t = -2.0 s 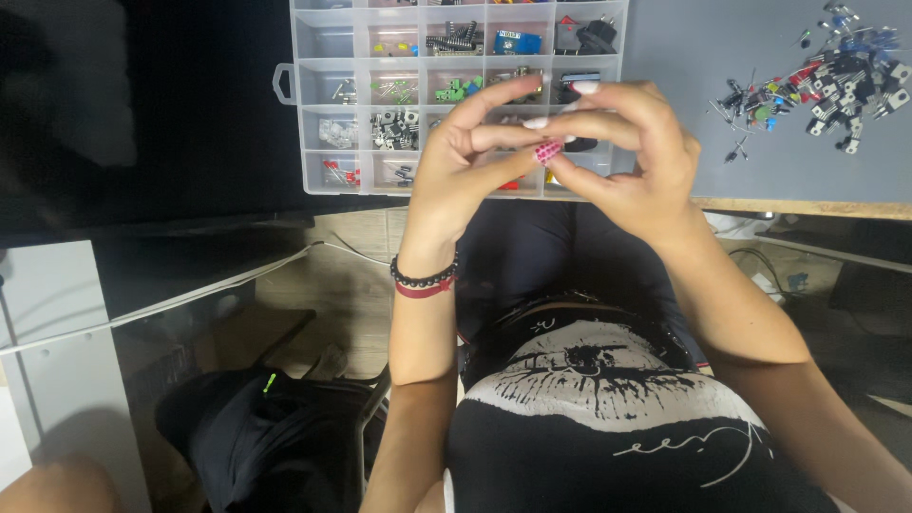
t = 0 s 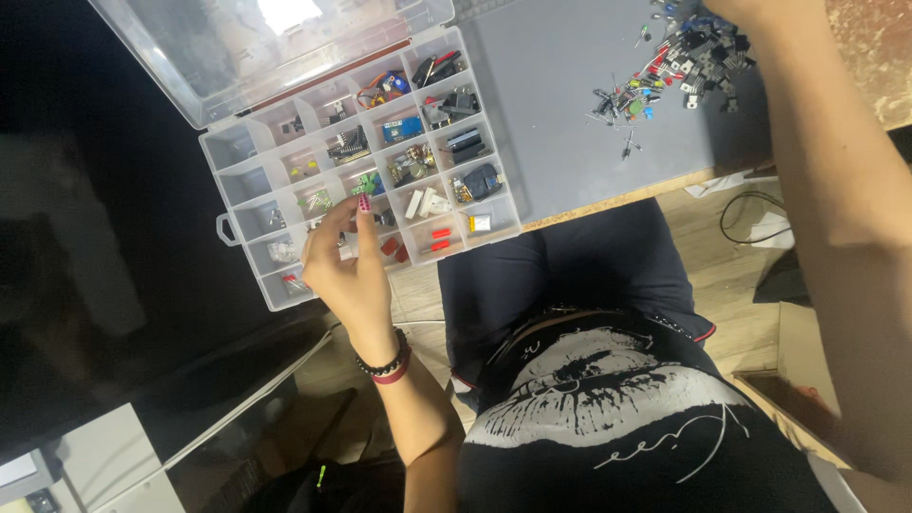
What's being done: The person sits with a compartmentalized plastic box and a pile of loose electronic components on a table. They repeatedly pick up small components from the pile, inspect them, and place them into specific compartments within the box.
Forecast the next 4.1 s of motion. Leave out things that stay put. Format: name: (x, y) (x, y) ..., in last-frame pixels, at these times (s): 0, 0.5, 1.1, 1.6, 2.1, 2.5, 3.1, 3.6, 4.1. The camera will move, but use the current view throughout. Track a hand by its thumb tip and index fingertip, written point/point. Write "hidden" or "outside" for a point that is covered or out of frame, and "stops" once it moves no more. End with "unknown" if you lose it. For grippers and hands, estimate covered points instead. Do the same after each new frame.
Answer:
small clear LED with wire legs: hidden hidden (577, 51) (468, 168) (444, 185) (439, 223) (424, 240) (421, 238) hidden
left hand: (363, 205)/(359, 199) (371, 201)/(370, 192) (447, 168)/(448, 148) (452, 178)/(460, 170) (435, 205)/(433, 178) (431, 221)/(418, 220) (424, 248)/(426, 229) (424, 250)/(428, 227) (279, 210)/(281, 208)

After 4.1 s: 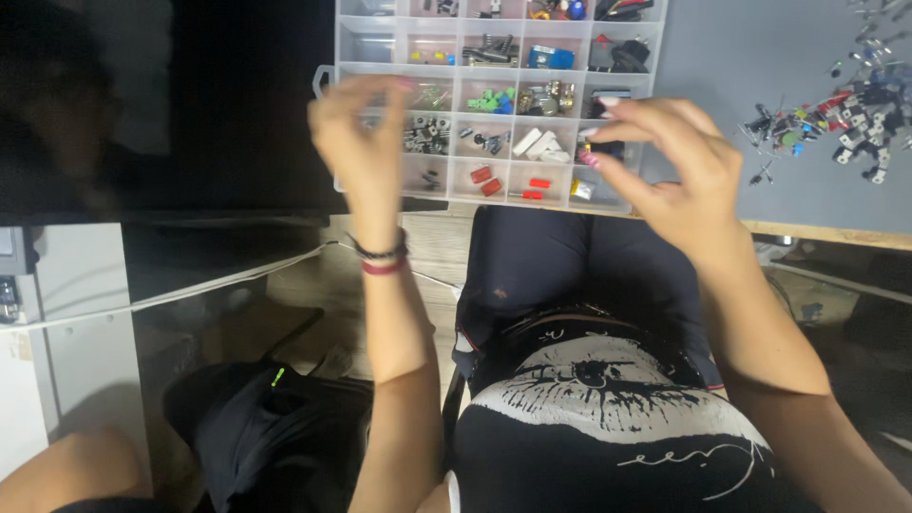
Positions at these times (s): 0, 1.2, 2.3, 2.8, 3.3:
small clear LED with wire legs: hidden hidden (568, 104) (533, 121) (561, 131)
left hand: (405, 88)/(409, 87) (525, 98)/(516, 86) (559, 127)/(559, 112) (517, 120)/(539, 155) (549, 148)/(555, 131)
right hand: (588, 153)/(612, 111) outside/(904, 14) (575, 99)/(578, 118) (548, 127)/(543, 133) (574, 111)/(555, 173)

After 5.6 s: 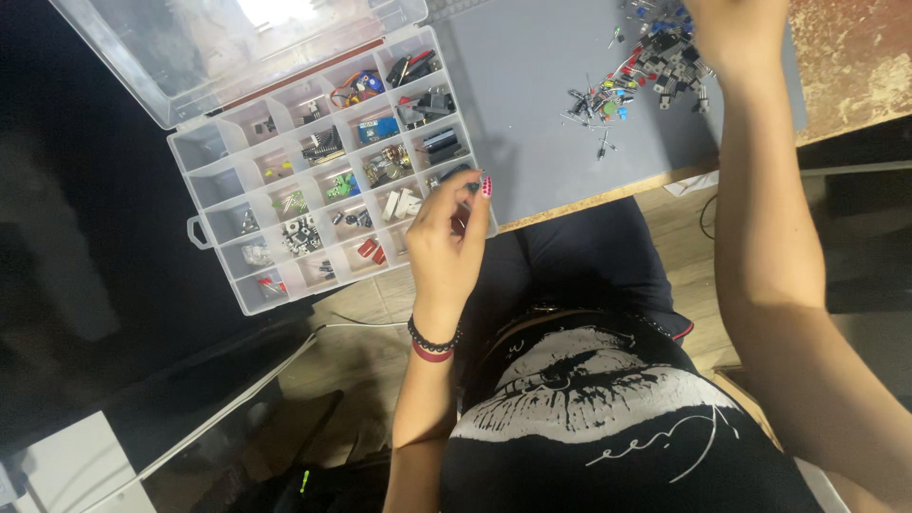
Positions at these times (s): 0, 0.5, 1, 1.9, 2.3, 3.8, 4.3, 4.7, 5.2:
small clear LED with wire legs: hidden (504, 147) (497, 152) (491, 167) (483, 178) hidden hidden hidden hidden
left hand: (479, 193)/(480, 178) (502, 166)/(498, 151) (490, 170)/(497, 158) (482, 178)/(490, 181) (461, 180)/(476, 183) (319, 182)/(295, 174) (461, 170)/(462, 159) (462, 173)/(463, 162) (480, 168)/(496, 149)

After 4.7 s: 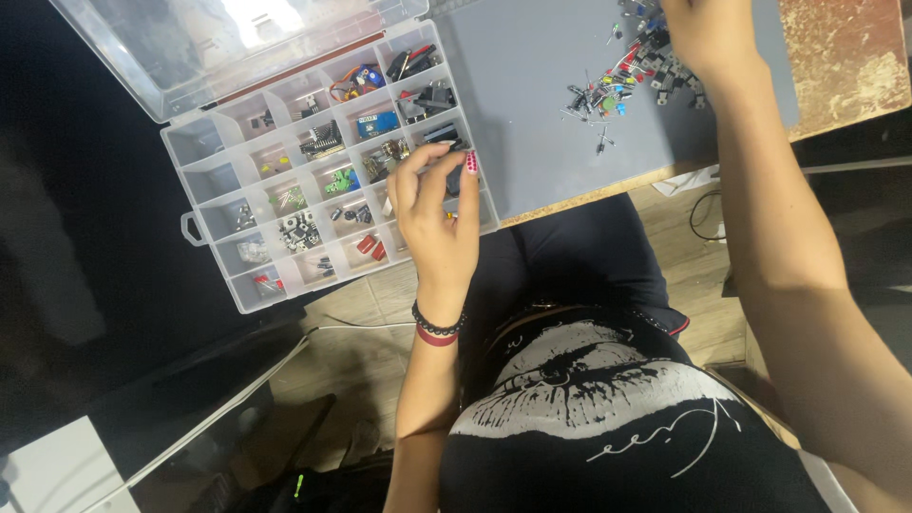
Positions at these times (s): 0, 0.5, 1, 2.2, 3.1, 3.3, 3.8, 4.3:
small clear LED with wire legs: hidden (497, 131) (510, 155) (512, 163) (489, 173) (467, 190) (419, 216) hidden
left hand: (464, 167)/(465, 156) (483, 161)/(499, 143) (498, 164)/(514, 172) (499, 171)/(510, 180) (470, 180)/(473, 169) (447, 190)/(459, 191) (413, 228)/(408, 217) (210, 219)/(218, 215)

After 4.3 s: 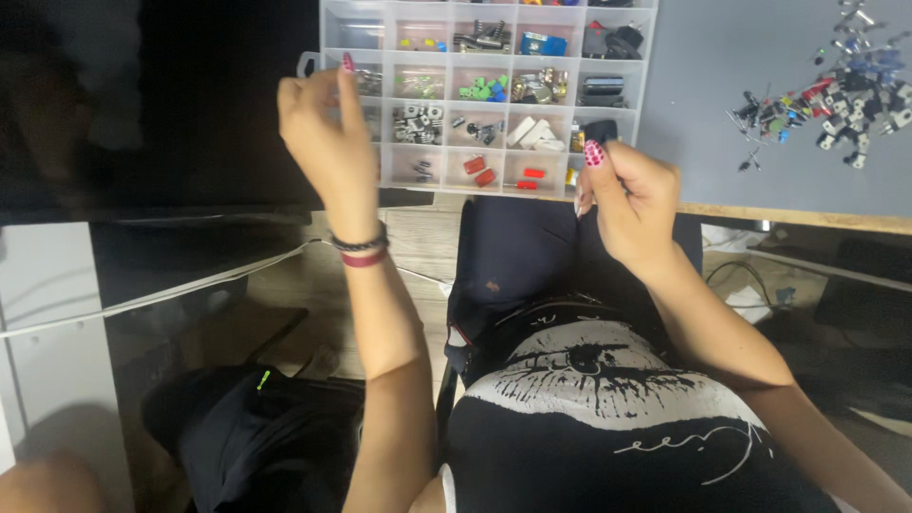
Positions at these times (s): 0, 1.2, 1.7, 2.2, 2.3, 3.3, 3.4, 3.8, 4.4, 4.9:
small clear LED with wire legs: hidden hidden hidden hidden hidden (684, 145) (694, 140) (644, 147) (620, 163) hidden
left hand: (346, 73)/(349, 73) (565, 122)/(570, 113) (558, 122)/(564, 115) (604, 129)/(608, 117) (637, 137)/(644, 118) (670, 142)/(689, 119) (679, 147)/(707, 115) (634, 141)/(639, 139) (612, 173)/(613, 155) (483, 130)/(471, 128)

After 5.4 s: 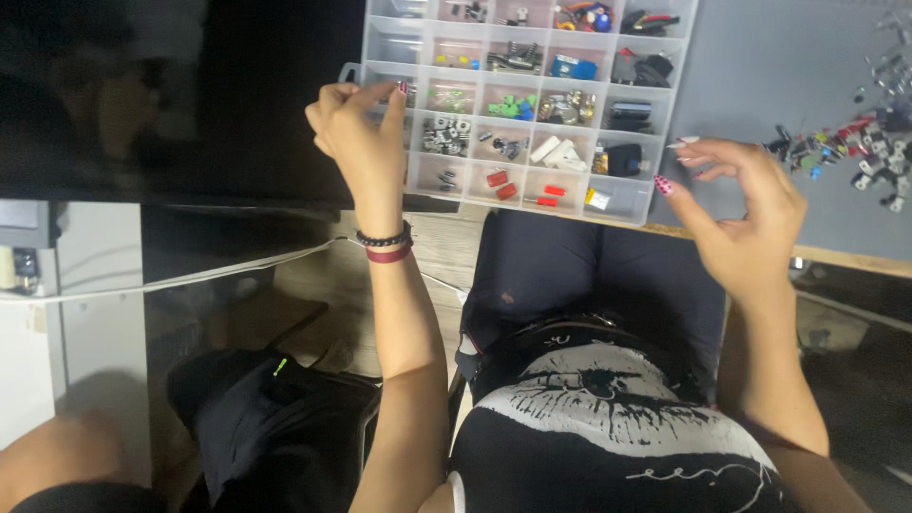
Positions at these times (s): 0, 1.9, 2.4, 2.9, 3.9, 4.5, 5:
left hand: (401, 93)/(391, 81) (716, 206)/(731, 191) (711, 206)/(727, 191) (709, 190)/(728, 172) (665, 143)/(658, 185) (646, 147)/(652, 153) (643, 154)/(644, 153)

